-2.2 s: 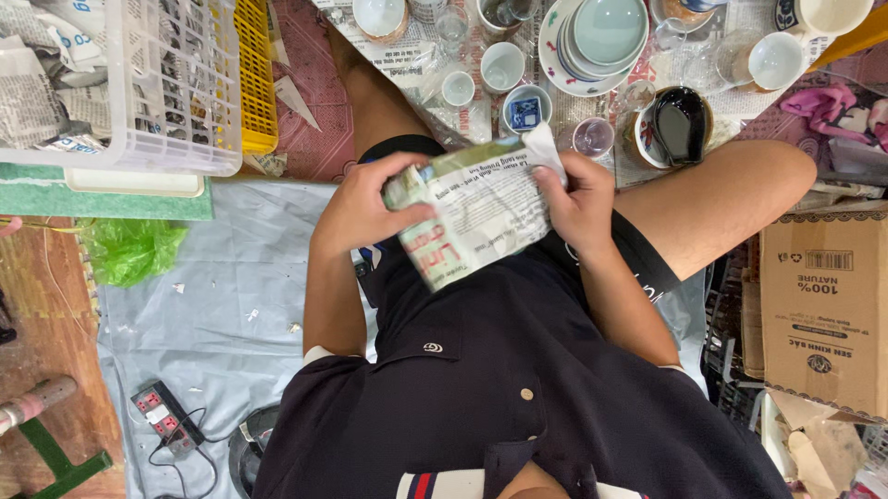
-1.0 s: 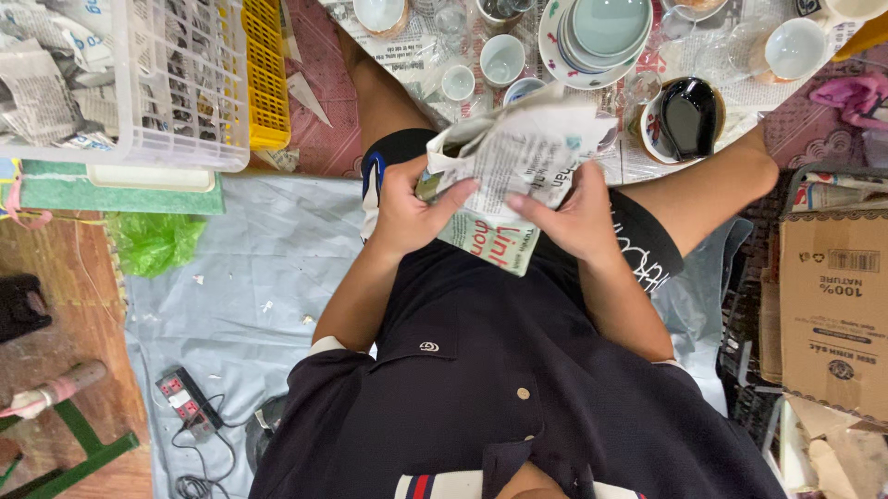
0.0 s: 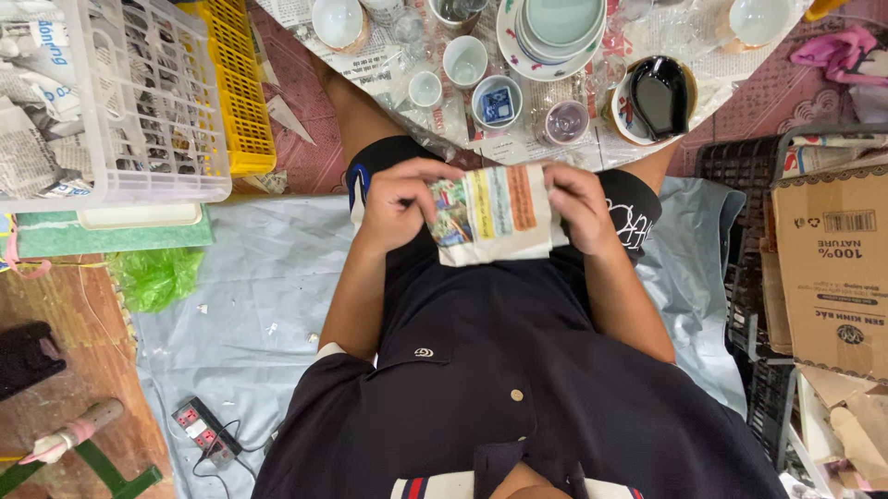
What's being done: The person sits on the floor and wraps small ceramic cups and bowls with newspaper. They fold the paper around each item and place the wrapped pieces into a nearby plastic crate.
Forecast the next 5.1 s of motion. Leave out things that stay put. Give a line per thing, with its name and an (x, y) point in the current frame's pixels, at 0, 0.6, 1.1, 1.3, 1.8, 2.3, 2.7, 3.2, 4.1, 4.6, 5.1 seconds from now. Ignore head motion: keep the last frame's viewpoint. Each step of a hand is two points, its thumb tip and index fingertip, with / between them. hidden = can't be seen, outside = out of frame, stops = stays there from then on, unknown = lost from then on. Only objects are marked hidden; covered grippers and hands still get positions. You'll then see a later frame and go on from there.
newspaper sheet with colorful print: (493, 213) (491, 194) (493, 172) (493, 180) (404, 174) (64, 86) (48, 44) (11, 88) stops
left hand: (422, 205)/(428, 216) (424, 183)/(427, 130) (446, 161)/(441, 156) (450, 176)/(446, 162) (328, 185)/(318, 158) (97, 123)/(100, 101) (93, 80)/(79, 70) (479, 12)/outside outside outside outside
right hand: (554, 197)/(538, 192) (523, 182)/(559, 156) (529, 169)/(526, 158) (531, 169)/(526, 155) (457, 202)/(451, 165) (392, 271)/(358, 235) (396, 260)/(369, 226) (532, 5)/outside outside outside outside

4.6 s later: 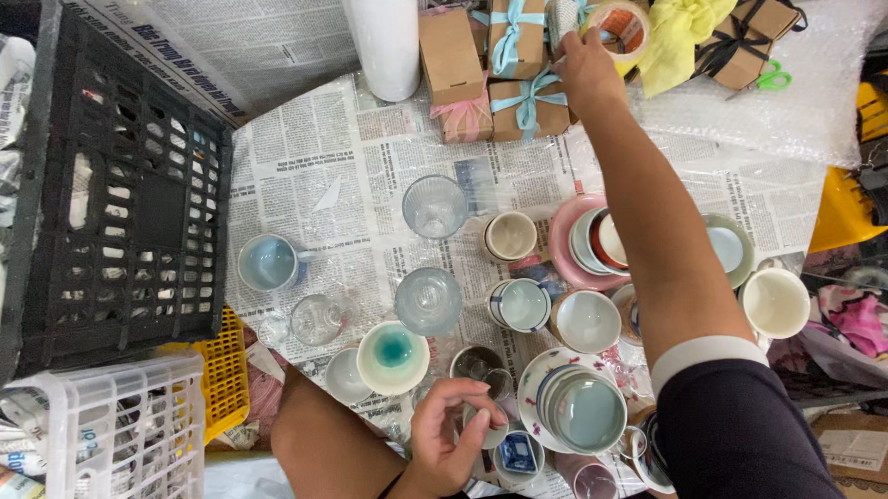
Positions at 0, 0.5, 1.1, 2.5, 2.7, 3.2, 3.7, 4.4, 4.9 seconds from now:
newspaper sheet with blue headline: (563, 24) (575, 52) outside outside outside outside outside outside outside
left hand: (484, 418)/(479, 389) (504, 430)/(505, 400) outside outside outside outside outside outside outside
right hand: (555, 65)/(563, 51) (599, 55)/(605, 59) outside outside outside outside outside outside outside

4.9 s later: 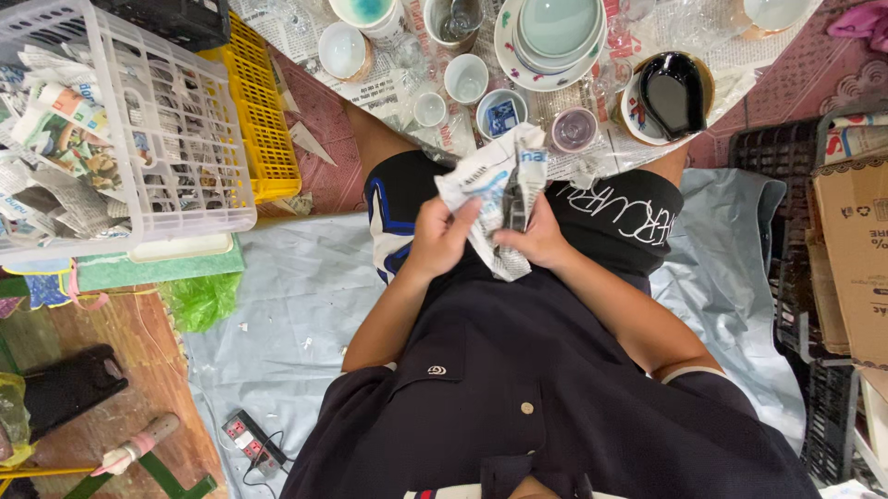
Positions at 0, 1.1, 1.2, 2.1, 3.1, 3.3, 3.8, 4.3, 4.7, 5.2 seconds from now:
newspaper sheet with blue headline: (495, 194) (451, 192) (407, 173) (450, 220) (456, 203) (478, 173) (520, 158) (493, 182) (494, 179) (506, 186)
small clear stemmed glass: (515, 205) (533, 204) (530, 197) (459, 79) (475, 84) stops
left hand: (476, 204)/(485, 191) (416, 207)/(421, 182) (365, 199)/(365, 168) (414, 217)/(428, 200) (412, 185)/(415, 168) (443, 193)/(408, 155) (470, 214)/(470, 194) (440, 196)/(441, 192) (453, 206)/(450, 201) (471, 244)/(471, 234)
right hand: (503, 237)/(513, 175) (549, 193)/(534, 183) (549, 190)/(539, 183) (472, 93)/(450, 59) (504, 221)/(500, 212) (534, 192)/(537, 193) (569, 197)/(578, 179) (578, 189)/(594, 186) (584, 163)/(562, 161) (545, 164)/(543, 136)

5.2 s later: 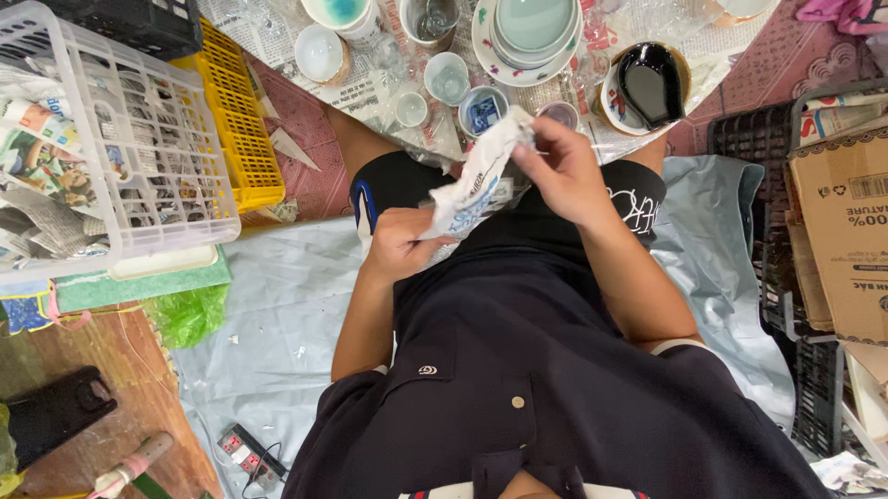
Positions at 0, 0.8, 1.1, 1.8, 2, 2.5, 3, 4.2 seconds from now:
newspaper sheet with blue headline: (479, 177) (502, 180) (455, 181) (491, 145) (474, 153) (490, 218) stops
left hand: (448, 237)/(447, 227) (436, 192)/(435, 187) (410, 180)/(413, 172) (463, 207)/(474, 185) (429, 184)/(426, 185) (432, 203)/(432, 209) (394, 226)/(427, 214) (458, 225)/(470, 205)
right hand: (517, 153)/(513, 124) (602, 115)/(588, 114) (547, 226)/(532, 143) (479, 215)/(492, 173) (535, 175)/(528, 173) (545, 165)/(553, 172) (538, 178)/(553, 162) (502, 230)/(503, 190)

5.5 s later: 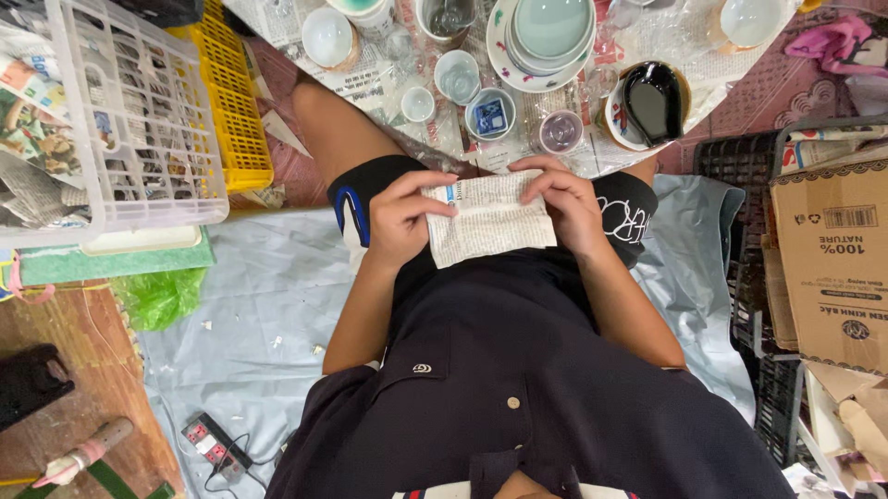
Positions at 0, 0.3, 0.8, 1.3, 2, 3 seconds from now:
newspaper sheet with blue headline: (490, 218) (490, 223) (481, 220) (492, 195) (460, 222) (88, 115)
left hand: (437, 203)/(451, 206) (440, 248)/(460, 221) (461, 212)/(459, 199) (468, 202)/(469, 185) (412, 227)/(429, 218) (109, 151)/(114, 147)
right hand: (543, 191)/(526, 196) (521, 202)/(557, 142) (510, 210)/(512, 192) (506, 208)/(507, 176) (489, 220)/(487, 213) (344, 281)/(325, 268)

